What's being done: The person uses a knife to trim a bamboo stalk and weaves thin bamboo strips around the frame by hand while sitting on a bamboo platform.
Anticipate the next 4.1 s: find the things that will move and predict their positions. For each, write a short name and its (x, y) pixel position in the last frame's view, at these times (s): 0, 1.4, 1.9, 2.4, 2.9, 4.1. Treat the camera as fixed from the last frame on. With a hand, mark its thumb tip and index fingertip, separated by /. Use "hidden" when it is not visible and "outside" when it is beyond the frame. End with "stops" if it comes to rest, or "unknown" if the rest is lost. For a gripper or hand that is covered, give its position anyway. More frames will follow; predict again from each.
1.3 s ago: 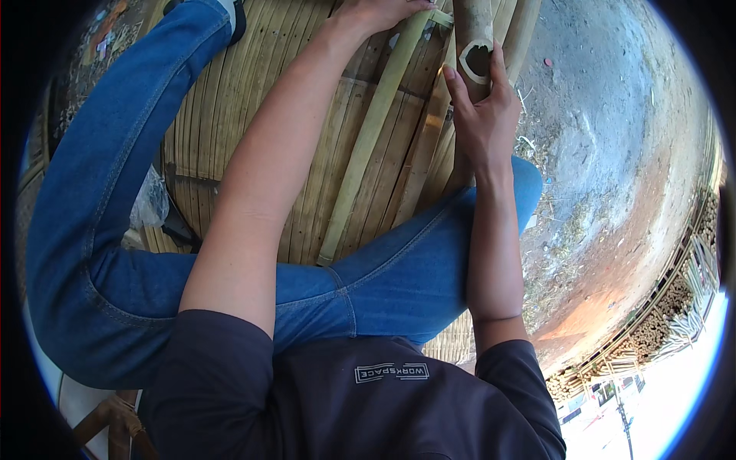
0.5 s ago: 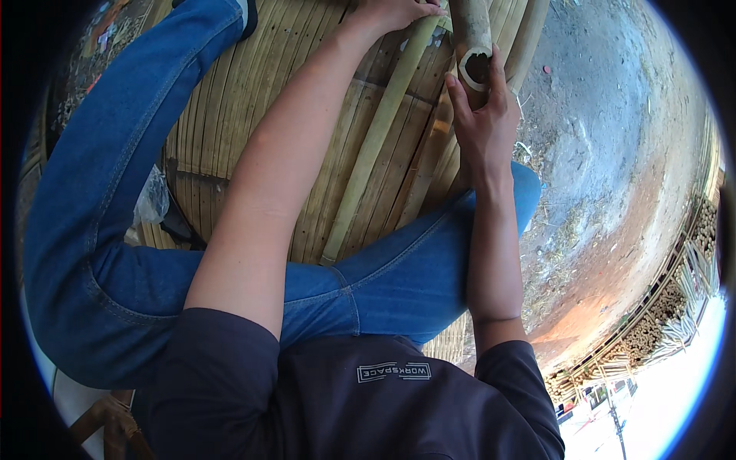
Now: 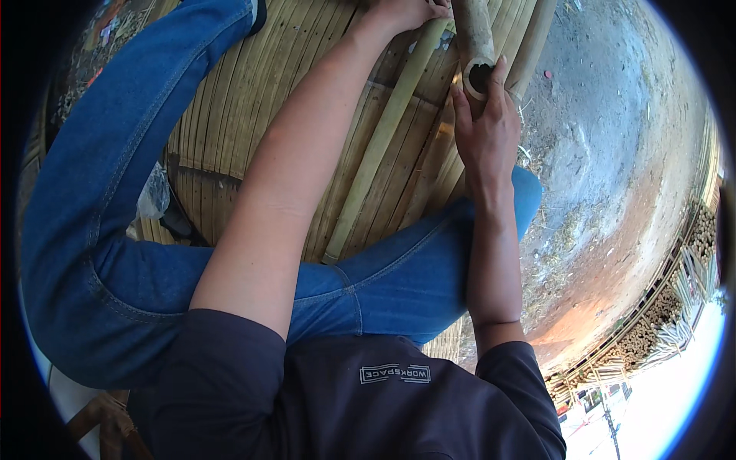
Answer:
thick brown bamboo tube with a notch hole: (480, 80) (469, 72) (500, 79) (508, 81) (499, 81) (488, 81)
long flat green bamboo strip: (377, 141) (375, 140) (375, 141) (375, 134) (378, 128) (367, 118)
left hand: (441, 8)/(435, 3) outside/(428, 1) (448, 5)/(437, 3) (435, 6)/outside outside outside
right hand: (456, 92)/(503, 60) (452, 91)/(500, 58) (466, 82)/(529, 59) (478, 81)/(524, 69) (472, 81)/(519, 65) (464, 82)/(507, 66)

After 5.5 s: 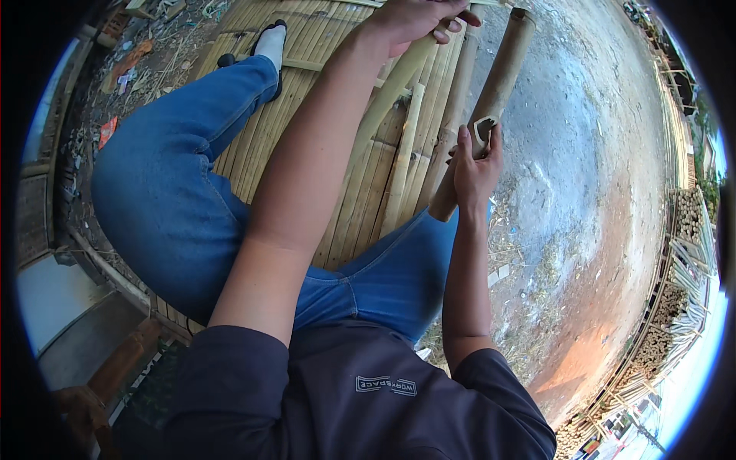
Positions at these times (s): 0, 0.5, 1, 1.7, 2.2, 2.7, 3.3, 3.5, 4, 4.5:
thick brown bamboo tube with a notch hole: (484, 127) (495, 171) (416, 124) (406, 124) (409, 126) (458, 128) (440, 128) (439, 128) stops
long flat green bamboo strip: (366, 132) (371, 144) (391, 90) (378, 87) (366, 123) (354, 161) (358, 167) (353, 166) stops
left hand: (464, 5)/outside (442, 49)/(434, 20) (399, 92)/(392, 80) (377, 88)/(377, 91) (392, 99)/(394, 107) (372, 88)/(373, 98) (392, 80)/(395, 90) (385, 78)/(389, 89) (384, 80)/(387, 92) (386, 80)/(387, 95)
right hand: (461, 130)/(488, 119) (476, 172)/(496, 164) (403, 141)/(435, 115) (395, 143)/(423, 116) (393, 145)/(422, 126) (437, 131)/(460, 130) (422, 131)/(447, 127) (419, 132)/(445, 129) stops

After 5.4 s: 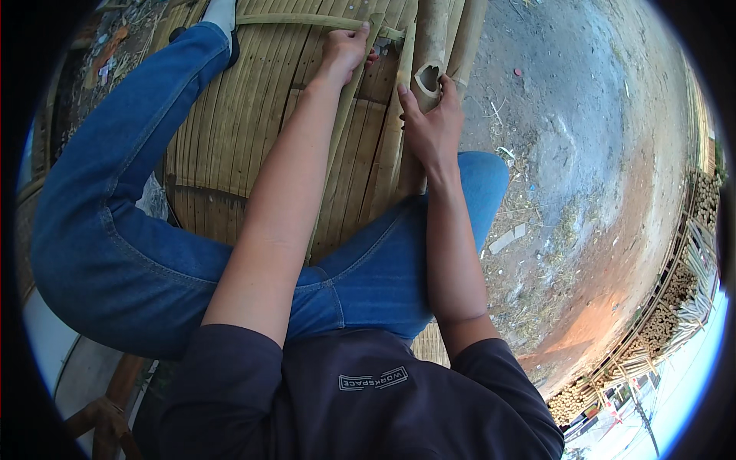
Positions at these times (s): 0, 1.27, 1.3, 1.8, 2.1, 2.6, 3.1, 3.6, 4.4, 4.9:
thick brown bamboo tube with a notch hole: (428, 78) (415, 66) (418, 64) (417, 70) (416, 62) (411, 54) (435, 49) (421, 61) (424, 64) (421, 58)
long flat green bamboo strip: (337, 129) hidden hidden (358, 119) (364, 109) (389, 37) (387, 31) stops
left hand: (369, 22)/(371, 44) (377, 25)/(376, 43) (376, 24)/(376, 42) (377, 32)/(388, 50) (377, 31)/(386, 50) (380, 31)/(388, 49) (381, 33)/(387, 51) (383, 33)/(390, 50) (376, 32)/(382, 51) (376, 34)/(384, 56)
right hand: (401, 88)/(438, 79) (399, 93)/(434, 59) (399, 91)/(434, 57) (403, 91)/(439, 61) (399, 84)/(439, 51) (402, 79)/(432, 36) (420, 70)/(455, 37) (414, 88)/(439, 50) (419, 91)/(440, 52) (416, 85)/(438, 57)

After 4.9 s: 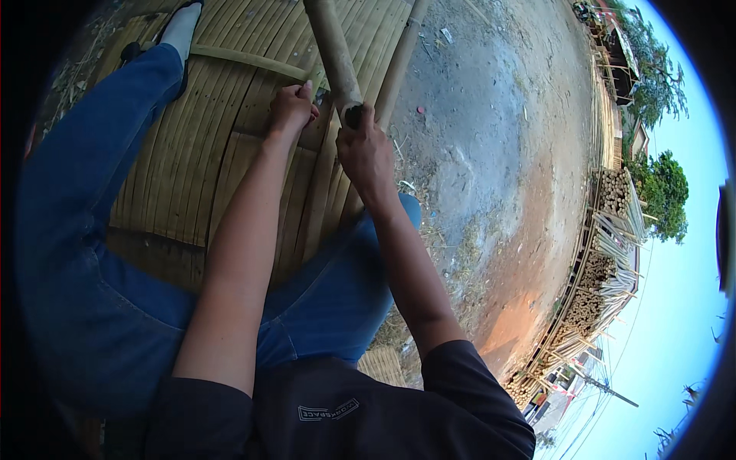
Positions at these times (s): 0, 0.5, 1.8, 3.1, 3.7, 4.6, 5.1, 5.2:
thick brown bamboo tube with a notch hole: (351, 108) (357, 103) (337, 109) (360, 118) (372, 109) (382, 133) (376, 129) (375, 130)
long flat green bamboo strip: (315, 78) (295, 144) hidden (317, 82) (316, 80) (293, 164) (296, 146) (294, 148)
left hand: (309, 81)/(313, 102) (311, 80)/(314, 104) (307, 85)/(314, 103) (316, 84)/(318, 99) (316, 86)/(319, 102) (316, 80)/(319, 101) (330, 68)/(319, 93) (326, 68)/(318, 94)
right hand: (343, 133)/(365, 107) (346, 127)/(370, 102) (341, 141)/(355, 114) (360, 135)/(379, 108) (367, 137)/(382, 110) (371, 139)/(370, 133) (366, 138)/(366, 134) (365, 139)/(363, 134)

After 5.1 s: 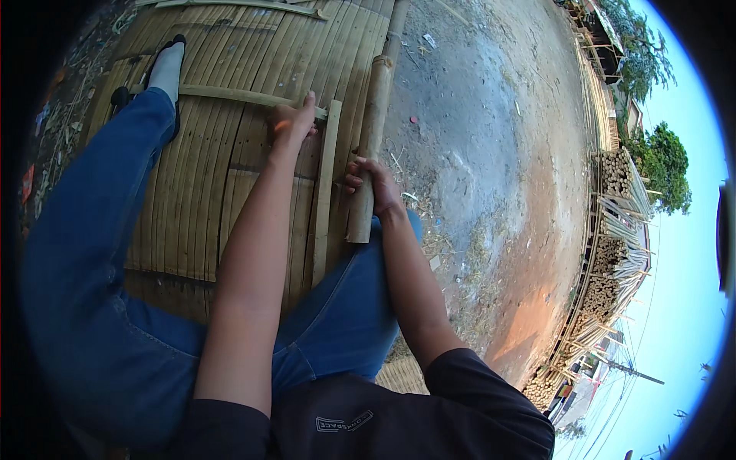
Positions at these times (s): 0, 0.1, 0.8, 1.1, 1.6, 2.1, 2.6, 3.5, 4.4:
thick brown bamboo tube with a notch hole: (368, 149) (367, 151) (366, 149) (365, 148) (363, 149) (368, 148) (366, 150) (361, 149) (377, 137)
long flat green bamboo strip: (292, 175) (291, 177) (288, 179) (288, 177) (285, 176) (288, 184) (282, 191) (277, 187) (294, 180)
left hand: (316, 94)/(309, 120) (312, 94)/(308, 121) (307, 90)/(305, 116) (309, 89)/(307, 114) (306, 93)/(302, 118) (295, 98)/(310, 115) (293, 103)/(307, 116) (299, 109)/(303, 117) (308, 104)/(312, 111)
right hand: (359, 160)/(358, 156) (358, 161)/(356, 156) (357, 159)/(355, 155) (357, 159)/(355, 156) (355, 157)/(354, 158) (358, 156)/(354, 153) (356, 160)/(356, 156) (351, 159)/(353, 150) (356, 154)/(376, 136)

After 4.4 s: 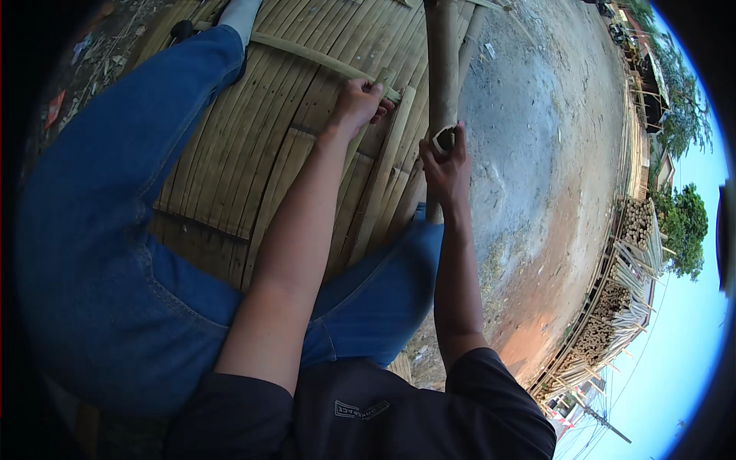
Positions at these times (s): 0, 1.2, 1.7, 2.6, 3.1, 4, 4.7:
long flat green bamboo strip: (350, 154) (336, 164) (337, 161) (339, 163) (329, 161) (338, 161) (331, 157)
left hand: (381, 84)/(383, 92) (367, 67)/(373, 82) (372, 68)/(372, 85) (380, 72)/(375, 89) (366, 67)/(368, 85) (374, 71)/(367, 94) (364, 66)/(365, 91)
right hand: (421, 143)/(442, 131) (436, 153)/(438, 145) (436, 153)/(436, 144) (429, 151)/(430, 140) (425, 151)/(427, 138) (425, 150)/(426, 138) (416, 148)/(427, 135)

